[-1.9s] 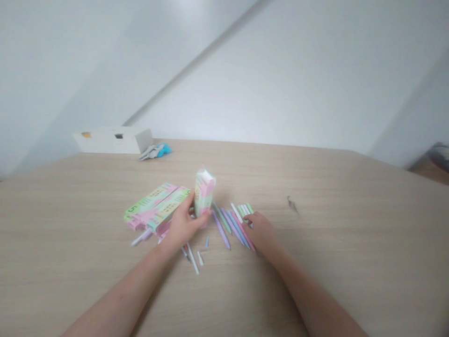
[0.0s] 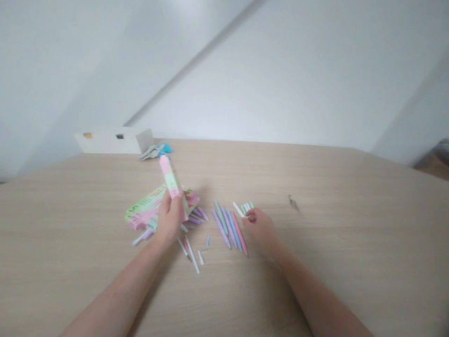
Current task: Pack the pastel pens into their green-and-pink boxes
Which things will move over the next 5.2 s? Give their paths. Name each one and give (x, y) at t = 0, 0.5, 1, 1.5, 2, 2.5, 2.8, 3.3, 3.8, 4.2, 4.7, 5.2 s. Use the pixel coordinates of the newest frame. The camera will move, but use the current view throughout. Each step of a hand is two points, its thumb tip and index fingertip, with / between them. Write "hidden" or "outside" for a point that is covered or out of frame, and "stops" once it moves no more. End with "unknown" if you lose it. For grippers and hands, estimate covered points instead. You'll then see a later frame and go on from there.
green-and-pink pen box: (172, 185) (190, 193) (189, 190) (192, 191) (210, 205) (213, 203) (222, 209) stops
white pen: (241, 213) (239, 216) (242, 218) (242, 218) (241, 215) (245, 210) (255, 205) (270, 198) (255, 204) (247, 206) (245, 205) hidden
left hand: (181, 193)/(186, 193) (195, 197)/(198, 201) (193, 196)/(196, 199) (196, 198)/(198, 199) (211, 213)/(211, 209) (213, 217)/(209, 203) (216, 226)/(213, 203) (214, 226)/(215, 204) (211, 225)/(215, 203) stops
right hand: (247, 220)/(247, 217) (243, 221)/(244, 222) (208, 215)/(209, 216) (211, 218)/(212, 222) (242, 216)/(244, 220) (247, 214)/(248, 218) (254, 205)/(257, 202) (267, 199)/(283, 187) (251, 205)/(259, 197) (252, 203)/(252, 205) (247, 206)/(245, 202) (251, 206)/(244, 204)

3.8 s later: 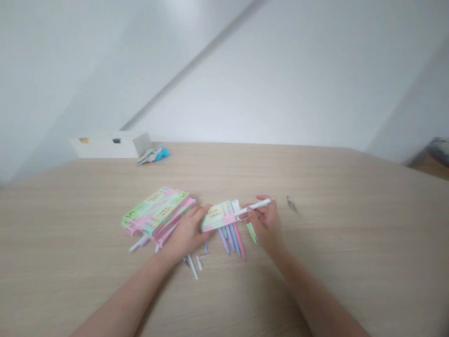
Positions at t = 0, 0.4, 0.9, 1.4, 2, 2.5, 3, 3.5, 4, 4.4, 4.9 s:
white pen: (253, 207) (245, 210) (243, 208) hidden hidden hidden hidden hidden hidden hidden hidden
white pen: (239, 220) (239, 220) hidden hidden (250, 217) (250, 216) (262, 200) (262, 206) (258, 210) (255, 209) (245, 210)
right hand: (249, 208)/(257, 199) (251, 206)/(251, 208) (246, 209)/(243, 205) (249, 209)/(242, 207) (252, 220)/(250, 221) (249, 220)/(251, 224) (260, 204)/(269, 194) (251, 212)/(259, 205) (248, 216)/(255, 207) (248, 213)/(260, 199) (249, 208)/(246, 207)

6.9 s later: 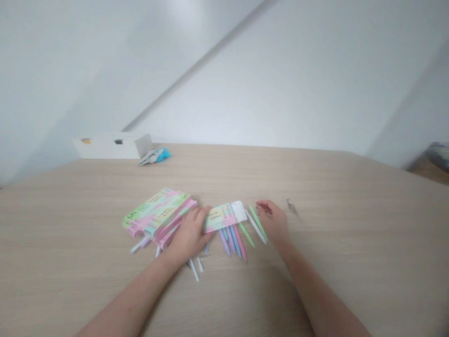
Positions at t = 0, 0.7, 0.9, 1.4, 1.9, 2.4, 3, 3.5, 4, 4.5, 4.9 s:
white pen: (256, 227) (251, 220) (251, 222) (269, 209) (265, 204) (256, 205) (243, 208) (243, 210) (244, 213) (243, 213) hidden
right hand: (259, 208)/(256, 206) (250, 222)/(248, 220) (249, 221)/(248, 220) (271, 204)/(280, 190) (268, 203)/(287, 190) (261, 206)/(273, 197) (255, 209)/(253, 204) (254, 210)/(252, 206) (247, 215)/(246, 208) (249, 216)/(246, 206) (248, 216)/(241, 213)

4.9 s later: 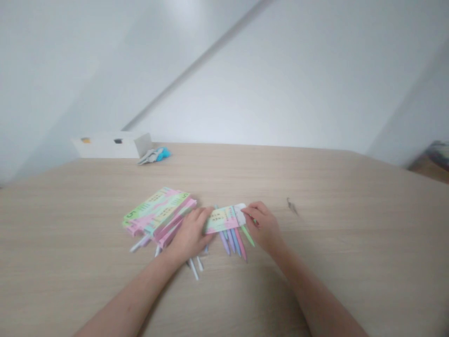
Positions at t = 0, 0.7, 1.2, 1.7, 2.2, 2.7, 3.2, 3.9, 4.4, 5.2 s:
green-and-pink pen box: (224, 218) (220, 208) (218, 204) (220, 207) (220, 208) (220, 208) (221, 209) (222, 213) (221, 213) (222, 218)
purple pen: (232, 238) (232, 238) (232, 238) (232, 238) (232, 238) (232, 238) (232, 233) (233, 230) (266, 207) (260, 213)
left hand: (211, 231)/(215, 210) (210, 225)/(208, 204) (211, 223)/(206, 201) (210, 224)/(208, 204) (210, 225)/(208, 205) (210, 225)/(208, 204) (210, 225)/(208, 204) (211, 227)/(211, 206) (208, 227)/(210, 206) (208, 229)/(213, 209)
right hand: (248, 215)/(241, 212) (254, 212)/(248, 209) (249, 220)/(243, 220) (243, 226)/(244, 227) (245, 228)/(245, 230) (233, 231)/(232, 230) (234, 233)/(236, 234) (235, 234)/(237, 239) (258, 208)/(258, 216) (244, 214)/(244, 210)

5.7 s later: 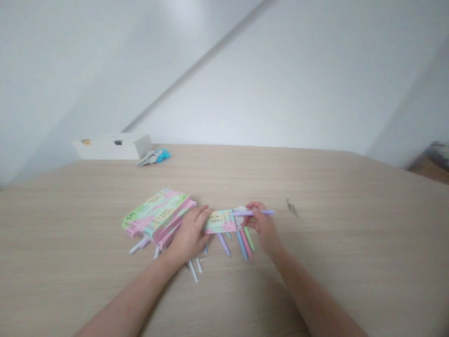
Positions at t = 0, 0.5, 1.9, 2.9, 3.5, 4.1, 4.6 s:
green-and-pink pen box: (222, 221) (222, 221) (223, 222) (222, 221) (222, 211) (221, 211) (222, 216)
purple pen: (253, 213) (247, 213) (239, 215) hidden hidden hidden hidden
purple pen: (224, 243) (224, 243) (224, 243) (224, 243) (220, 236) (236, 233) (272, 208)
right hand: (252, 208)/(248, 209) (243, 211)/(245, 212) (243, 217)/(239, 213) (241, 219)/(238, 219) (219, 241)/(224, 241) (234, 229)/(237, 236) (259, 207)/(260, 207)

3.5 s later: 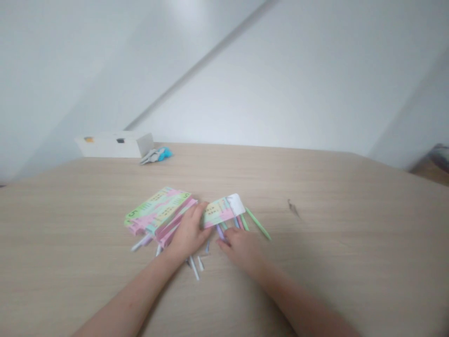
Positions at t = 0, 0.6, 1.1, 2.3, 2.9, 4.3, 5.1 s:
green-and-pink pen box: (223, 210) (222, 210) (223, 215) (224, 221) stops
purple pen: (222, 235) (238, 232) (274, 207) (255, 211) (247, 213) (241, 217) (240, 214)
left hand: (209, 225)/(209, 204) (207, 226)/(210, 204) (207, 228)/(211, 209) (208, 231)/(215, 211) stops
right hand: (220, 240)/(224, 240) (235, 229)/(238, 235) (261, 207)/(262, 207) (248, 210)/(250, 208) (241, 213)/(245, 212) (246, 218)/(240, 215) (243, 215)/(240, 212)

